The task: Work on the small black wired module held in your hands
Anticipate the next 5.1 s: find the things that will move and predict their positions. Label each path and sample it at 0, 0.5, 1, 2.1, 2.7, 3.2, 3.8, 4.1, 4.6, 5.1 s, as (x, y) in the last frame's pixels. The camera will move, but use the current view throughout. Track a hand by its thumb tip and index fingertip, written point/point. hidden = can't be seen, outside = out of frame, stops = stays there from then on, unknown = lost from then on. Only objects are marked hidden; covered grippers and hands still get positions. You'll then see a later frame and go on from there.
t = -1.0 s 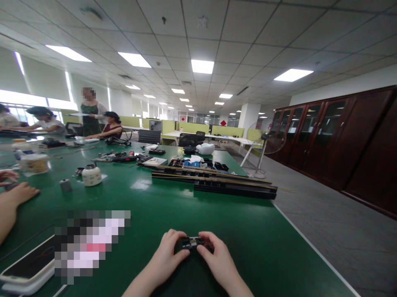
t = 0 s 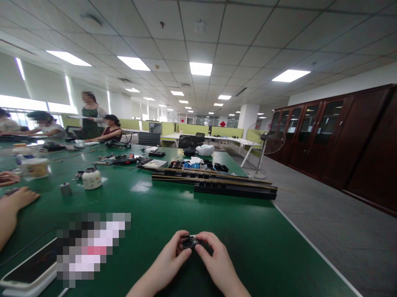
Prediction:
small dark electronic component: (193, 241) (196, 240) (206, 232) (226, 222) (198, 239) (193, 246) (194, 240) stops
left hand: (190, 250)/(190, 235) (189, 253)/(190, 239) (188, 259)/(191, 242) (186, 258)/(190, 238) (186, 257)/(189, 237) (192, 255)/(191, 239) (191, 248)/(189, 237) (190, 246)/(189, 233) (188, 241)/(188, 235) (189, 248)/(188, 234)
right hand: (198, 246)/(194, 240) (198, 244)/(196, 238) (207, 235)/(207, 226) (226, 226)/(226, 217) (200, 243)/(196, 235) (196, 253)/(192, 244) (197, 246)/(195, 233) (199, 244)/(197, 232) (198, 244)/(192, 243) (199, 245)/(195, 231)

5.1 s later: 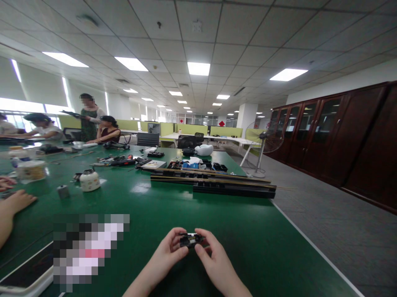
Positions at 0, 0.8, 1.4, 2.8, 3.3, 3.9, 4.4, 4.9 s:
black wired module housing: (192, 241) (190, 243) (191, 242) (190, 243) (191, 244) (192, 242) (191, 245) (190, 251)
small dark electronic component: (193, 240) (194, 244) (211, 228) (194, 243) (193, 243) (193, 242) (193, 245) (192, 251)
left hand: (187, 248)/(186, 234) (191, 253)/(188, 236) (190, 253)/(188, 235) (190, 252)/(189, 238) (190, 249)/(188, 237) (190, 250)/(186, 236) (186, 254)/(188, 239) (183, 261)/(187, 243)
right hand: (197, 245)/(194, 231) (195, 248)/(193, 243) (210, 230)/(210, 221) (195, 247)/(193, 241) (196, 253)/(193, 237) (199, 249)/(196, 234) (198, 252)/(195, 237) (200, 254)/(195, 242)

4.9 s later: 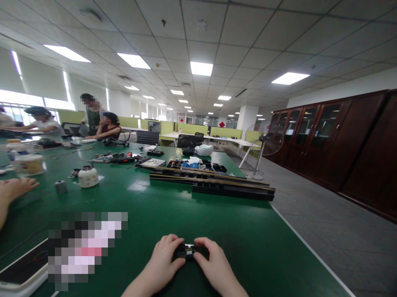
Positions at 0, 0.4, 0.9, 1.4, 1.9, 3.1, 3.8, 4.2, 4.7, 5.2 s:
small dark electronic component: (190, 252) (190, 252) (190, 254) (190, 253) (198, 240) (218, 225) (192, 245) (189, 254) stops
right hand: (198, 255)/(194, 243) (193, 261)/(189, 250) (192, 259)/(189, 251) (193, 259)/(189, 252) (199, 243)/(196, 235) (218, 229)/(217, 221) (195, 249)/(190, 240) (191, 260)/(186, 253) stops

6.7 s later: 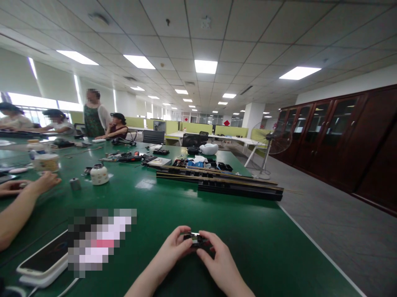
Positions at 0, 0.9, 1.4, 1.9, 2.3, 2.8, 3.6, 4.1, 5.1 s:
black wired module housing: (197, 242) (196, 239) (195, 245) (195, 248) stops
small dark electronic component: (196, 240) (197, 238) (197, 244) (197, 247) (197, 249) (197, 250) (197, 249) (198, 248) (212, 231)
left hand: (193, 239)/(191, 232) (196, 247)/(192, 232) (188, 254)/(192, 238) (187, 258)/(192, 246) (188, 258)/(191, 243) stops
right hand: (200, 250)/(197, 233) (201, 242)/(200, 232) (202, 248)/(200, 237) (204, 252)/(201, 238) (201, 255)/(197, 247) (200, 255)/(197, 248) (201, 255)/(197, 247) (201, 254)/(198, 248) (213, 233)/(212, 226)

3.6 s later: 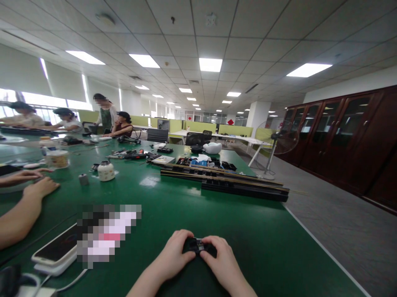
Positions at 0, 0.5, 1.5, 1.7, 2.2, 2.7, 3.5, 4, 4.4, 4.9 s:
black wired module housing: (197, 247) (197, 246) (197, 246) (197, 246) (197, 246) (197, 246) (196, 247) (199, 238) (201, 234) (200, 234)
small dark electronic component: (201, 247) (202, 246) (216, 229) (223, 225) (235, 221) (207, 242) (201, 249) (202, 238) (202, 233) (202, 233)
left hand: (190, 256)/(194, 241) (190, 256)/(194, 241) (191, 254)/(195, 241) (191, 255)/(195, 240) (191, 254)/(196, 240) (189, 256)/(195, 241) (189, 256)/(196, 242) (196, 244)/(196, 228) (197, 239)/(196, 223) (197, 236)/(196, 226)
right hand: (205, 253)/(201, 245) (205, 252)/(201, 246) (217, 232)/(216, 225) (224, 228)/(225, 220) (234, 225)/(236, 217) (210, 245)/(207, 238) (204, 257)/(198, 247) (207, 245)/(204, 233) (207, 238)/(208, 227) (207, 239)/(207, 228)

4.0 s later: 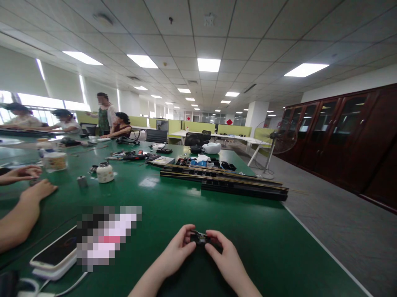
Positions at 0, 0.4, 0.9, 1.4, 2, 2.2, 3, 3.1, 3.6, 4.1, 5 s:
small dark electronic component: (202, 238) (203, 234) (202, 233) (205, 231) (200, 237) (201, 240) (207, 236) (209, 233) (223, 224) (227, 222) (199, 241)
left hand: (196, 245)/(196, 229) (198, 240)/(197, 224) (198, 237)/(196, 227) (190, 221)/(197, 221) (192, 224)/(201, 227) stops
right hand: (207, 245)/(205, 233) (208, 238)/(209, 227) (208, 239)/(208, 228) (210, 236)/(209, 228) (206, 244)/(203, 231) (203, 246)/(200, 237) (208, 240)/(204, 231) (210, 237)/(208, 229) (224, 227)/(223, 218) (228, 226)/(227, 216) (202, 248)/(197, 239)

